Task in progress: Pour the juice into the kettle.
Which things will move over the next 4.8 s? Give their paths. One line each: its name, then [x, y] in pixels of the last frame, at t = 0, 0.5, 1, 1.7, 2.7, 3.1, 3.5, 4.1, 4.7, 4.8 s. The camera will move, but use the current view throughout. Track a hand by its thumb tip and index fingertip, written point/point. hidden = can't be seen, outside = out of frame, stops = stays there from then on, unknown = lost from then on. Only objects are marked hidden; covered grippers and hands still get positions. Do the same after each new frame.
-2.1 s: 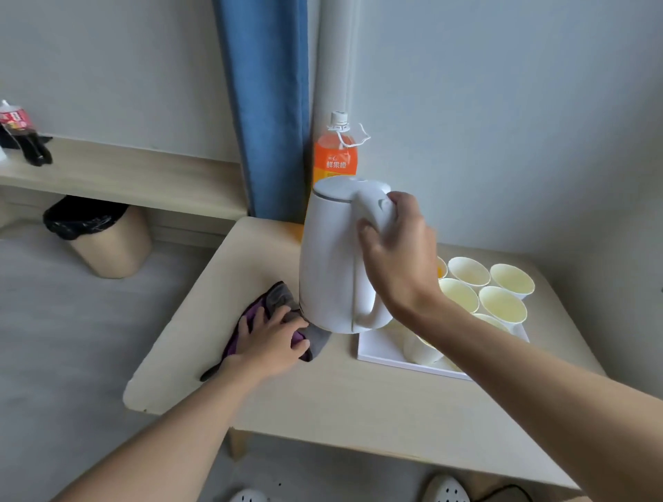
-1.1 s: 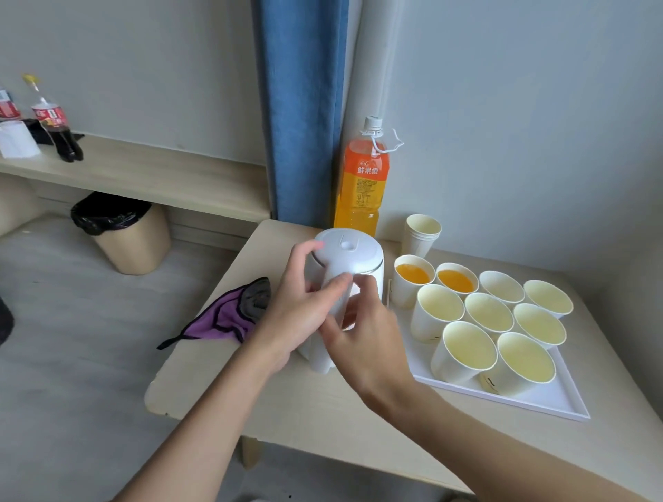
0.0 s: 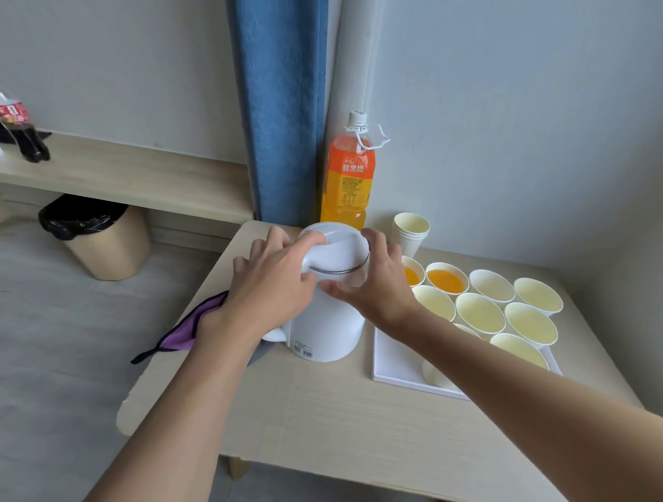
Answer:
large orange juice bottle: [348, 186] [348, 186] [348, 186] [353, 191] [624, 305] [572, 456] [541, 442] [532, 423] stops
left hand: [300, 267]/[323, 234] [300, 221]/[298, 181] [341, 124]/[344, 112] [359, 154]/[347, 130] outside/[654, 102] [626, 453]/[579, 323] [618, 452]/[545, 321] [575, 427]/[550, 314] [572, 425]/[558, 302] [579, 427]/[567, 298]
right hand: [319, 283]/[359, 229] [349, 285]/[360, 238] [367, 125]/[378, 116] [363, 122]/[373, 136] outside [632, 265]/outside [581, 284]/[634, 318] [575, 311]/[602, 321] [597, 313]/[576, 300] [603, 318]/[566, 297]

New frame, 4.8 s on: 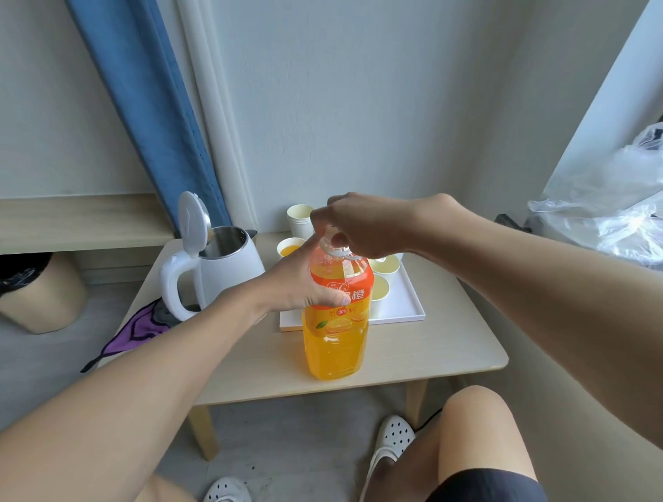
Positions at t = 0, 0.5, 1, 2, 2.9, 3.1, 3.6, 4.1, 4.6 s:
large orange juice bottle: [338, 311] [338, 310] [338, 310] [337, 309] [336, 307] [335, 303] [327, 294] [316, 278] [329, 276]
white bottle cap: hidden [333, 227] [336, 228] [350, 197] hidden hidden hidden hidden hidden
left hand: [352, 302]/[348, 235] [352, 301]/[347, 236] [351, 303]/[347, 238] [347, 301]/[345, 242] [349, 304]/[328, 230] [348, 320]/[316, 269] [330, 292]/[313, 265] [271, 180]/[293, 212] [281, 207]/[278, 220]
right hand: [332, 237]/[323, 232] [331, 233]/[329, 228] [327, 242]/[322, 219] [343, 207]/[343, 187] [387, 325]/[392, 295] [343, 337]/[342, 276] [317, 317]/[332, 259] [294, 290]/[323, 239] [298, 288]/[321, 231]

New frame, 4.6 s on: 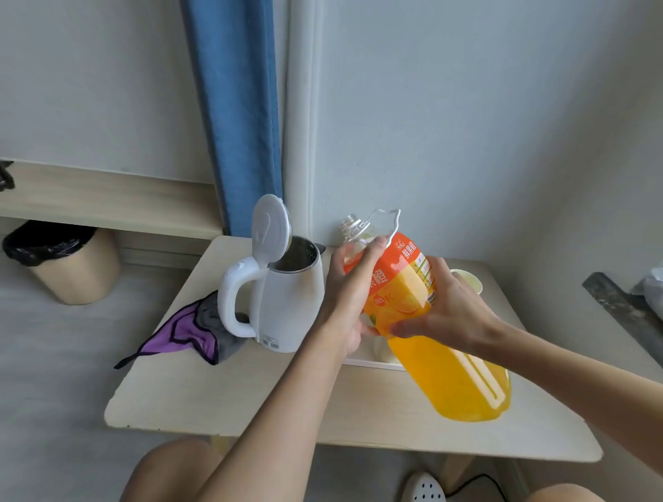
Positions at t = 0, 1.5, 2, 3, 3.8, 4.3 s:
large orange juice bottle: [423, 321] [414, 316] [417, 312] stops
left hand: [386, 232]/[366, 243] [339, 247]/[360, 266] [333, 247]/[361, 263] stops
right hand: [387, 330]/[412, 263] [370, 330]/[380, 259] [373, 327]/[377, 256] [372, 326]/[376, 254] stops

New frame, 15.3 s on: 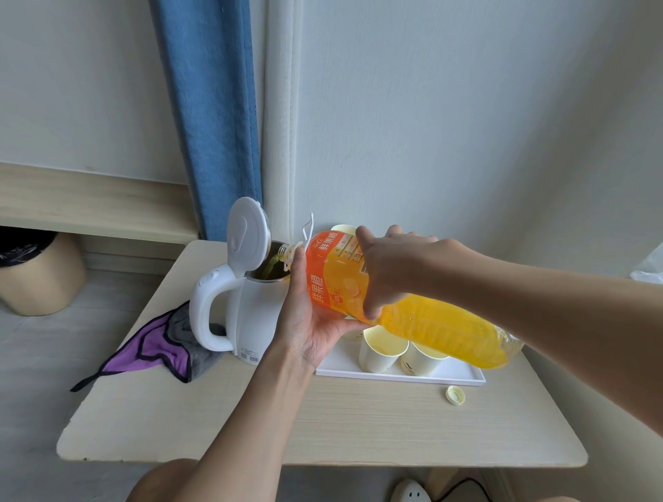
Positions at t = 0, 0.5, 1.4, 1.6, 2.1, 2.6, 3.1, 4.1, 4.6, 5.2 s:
large orange juice bottle: [400, 298] [400, 297] [401, 296] [401, 297] [401, 296] [401, 296] [391, 321] [425, 377] stops
left hand: [308, 249]/[351, 255] [308, 249]/[350, 256] [310, 249]/[351, 254] [310, 248]/[352, 254] [310, 249]/[353, 254] [310, 245]/[353, 252] [335, 235]/[352, 246] [476, 380]/[425, 286] [467, 377]/[443, 288] [465, 376]/[437, 289]
right hand: [365, 321]/[361, 240] [365, 320]/[360, 238] [366, 317]/[362, 236] [367, 317]/[362, 237] [369, 317]/[362, 236] [368, 316]/[365, 239] [354, 336]/[383, 266] [469, 400]/[474, 386] [457, 394]/[462, 396] [447, 390]/[453, 388]

